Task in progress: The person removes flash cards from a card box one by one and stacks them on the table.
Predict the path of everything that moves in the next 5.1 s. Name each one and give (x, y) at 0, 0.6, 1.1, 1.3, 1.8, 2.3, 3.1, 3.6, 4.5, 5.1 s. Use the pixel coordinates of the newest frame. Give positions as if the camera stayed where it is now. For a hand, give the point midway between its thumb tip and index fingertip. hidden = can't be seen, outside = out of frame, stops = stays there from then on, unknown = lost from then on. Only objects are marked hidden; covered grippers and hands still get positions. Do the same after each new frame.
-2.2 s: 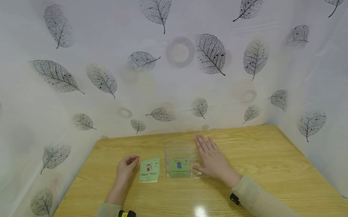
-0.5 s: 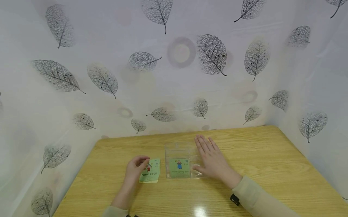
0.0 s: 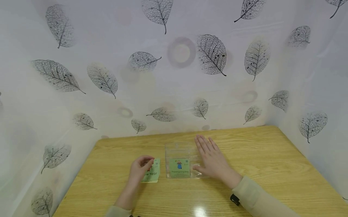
left hand: (152, 161) (158, 161) (161, 160) (163, 160) (165, 160) (167, 160) stops

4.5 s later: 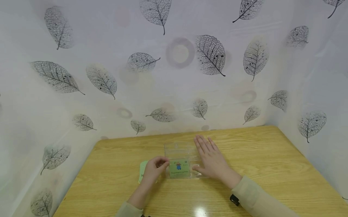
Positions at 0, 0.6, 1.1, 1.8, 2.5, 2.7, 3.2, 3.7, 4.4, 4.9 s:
green Thanksgiving Day flash card: (179, 168) (178, 168) (176, 167) (174, 164) (170, 164) (169, 164) (166, 164) (161, 165) (158, 166) (155, 167)
left hand: (169, 163) (168, 161) (165, 160) (162, 158) (159, 157) (158, 157) (155, 158) (150, 158) (146, 159) (143, 160)

